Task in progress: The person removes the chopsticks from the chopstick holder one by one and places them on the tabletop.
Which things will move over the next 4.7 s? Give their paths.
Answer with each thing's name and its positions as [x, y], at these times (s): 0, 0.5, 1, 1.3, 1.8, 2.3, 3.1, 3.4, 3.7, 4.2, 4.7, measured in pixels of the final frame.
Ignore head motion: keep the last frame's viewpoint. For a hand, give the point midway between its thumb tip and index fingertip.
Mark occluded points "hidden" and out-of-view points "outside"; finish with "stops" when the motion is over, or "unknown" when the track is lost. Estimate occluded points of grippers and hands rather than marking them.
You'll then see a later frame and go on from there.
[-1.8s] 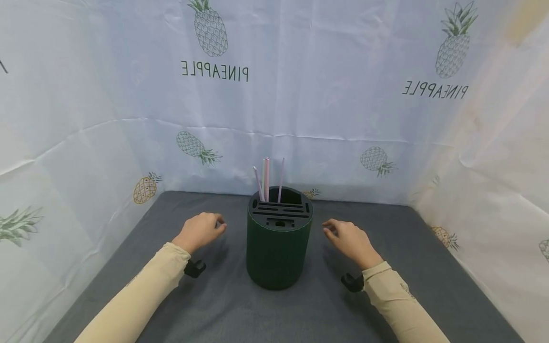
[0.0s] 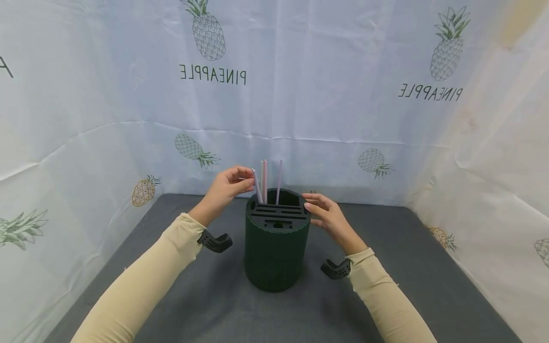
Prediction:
light blue chopstick: [256, 186] [258, 186] [256, 182] [249, 167] [202, 150] [214, 231] [222, 262] [222, 266] stops
left hand: [252, 180] [254, 181] [252, 172] [239, 141] [191, 97] [215, 187] [225, 225] [226, 231] [227, 234] [228, 233] [233, 176]

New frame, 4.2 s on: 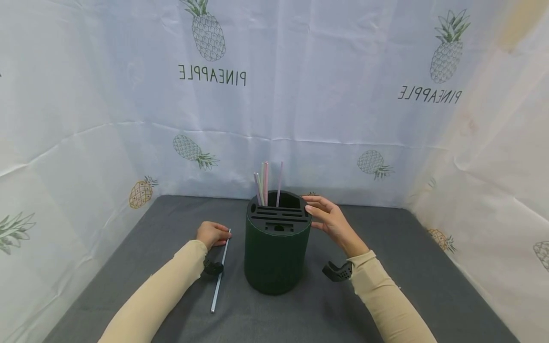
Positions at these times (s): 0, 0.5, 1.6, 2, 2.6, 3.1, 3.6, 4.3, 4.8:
purple chopstick: [258, 190] [258, 190] [259, 189] [253, 170] [206, 177] [208, 238] [210, 261] [211, 267] [211, 269]
left hand: [227, 234] [234, 177] [258, 193] [248, 156] [197, 140] [206, 207] [211, 231] [217, 242] [218, 240]

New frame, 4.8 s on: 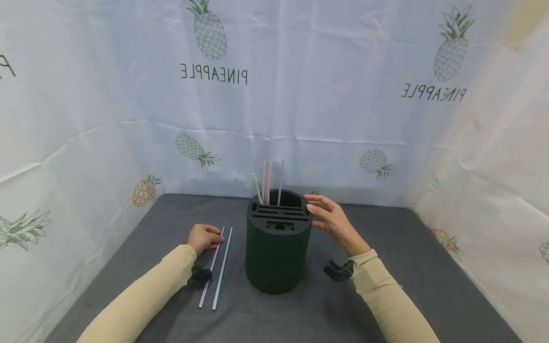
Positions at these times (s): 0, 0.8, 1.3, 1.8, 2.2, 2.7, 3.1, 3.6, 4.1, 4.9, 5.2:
light green chopstick: [258, 189] [258, 189] [258, 188] [255, 178] [219, 143] [194, 203] [197, 250] [199, 266] [201, 269] stops
left hand: [219, 238] [249, 184] [258, 194] [253, 172] [194, 109] [187, 164] [197, 214] [204, 234] [208, 240] [209, 242] [211, 228]

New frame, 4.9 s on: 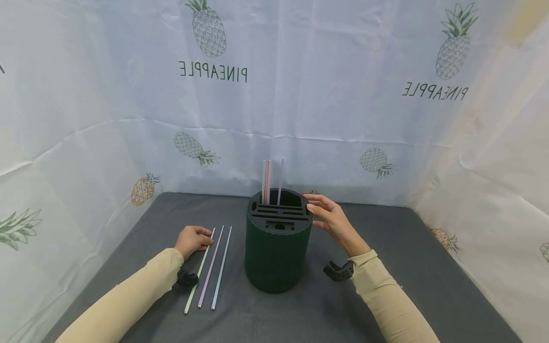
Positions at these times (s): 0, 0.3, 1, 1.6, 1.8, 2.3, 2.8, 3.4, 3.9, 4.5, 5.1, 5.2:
light green chopstick: [263, 181] [263, 181] [263, 181] [263, 181] [264, 181] [260, 174] [221, 140] [193, 226] [188, 262] [189, 272] stops
left hand: [209, 241] [210, 227] [251, 172] [263, 178] [263, 180] [257, 157] [204, 103] [197, 190] [196, 228] [199, 241] [200, 246] [200, 246]

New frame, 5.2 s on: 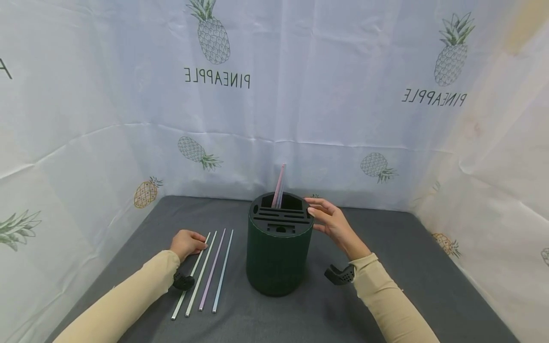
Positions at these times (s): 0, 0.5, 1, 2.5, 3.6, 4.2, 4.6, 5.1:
pink chopstick: [278, 186] [278, 186] [278, 186] [277, 181] [185, 197] [180, 253] [177, 266] [180, 272]
left hand: [202, 248] [202, 243] [228, 186] [277, 173] [185, 159] [185, 220] [187, 235] [191, 244]

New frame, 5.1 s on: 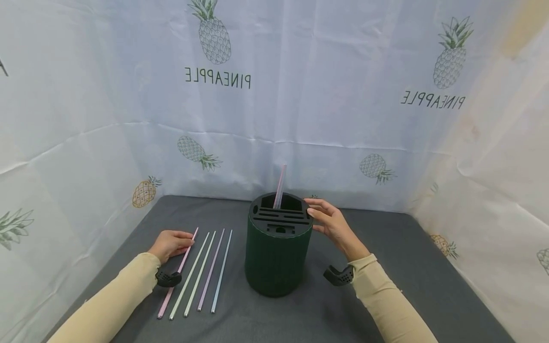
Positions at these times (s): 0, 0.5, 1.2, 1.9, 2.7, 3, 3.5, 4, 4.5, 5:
pink chopstick: [280, 187] [280, 187] [280, 187] [280, 187] [280, 187] [280, 187] [277, 187] [255, 150] [207, 162] [174, 214]
left hand: [190, 244] [191, 248] [191, 246] [225, 162] [280, 179] [281, 181] [278, 177] [239, 119] [189, 127] [173, 178]

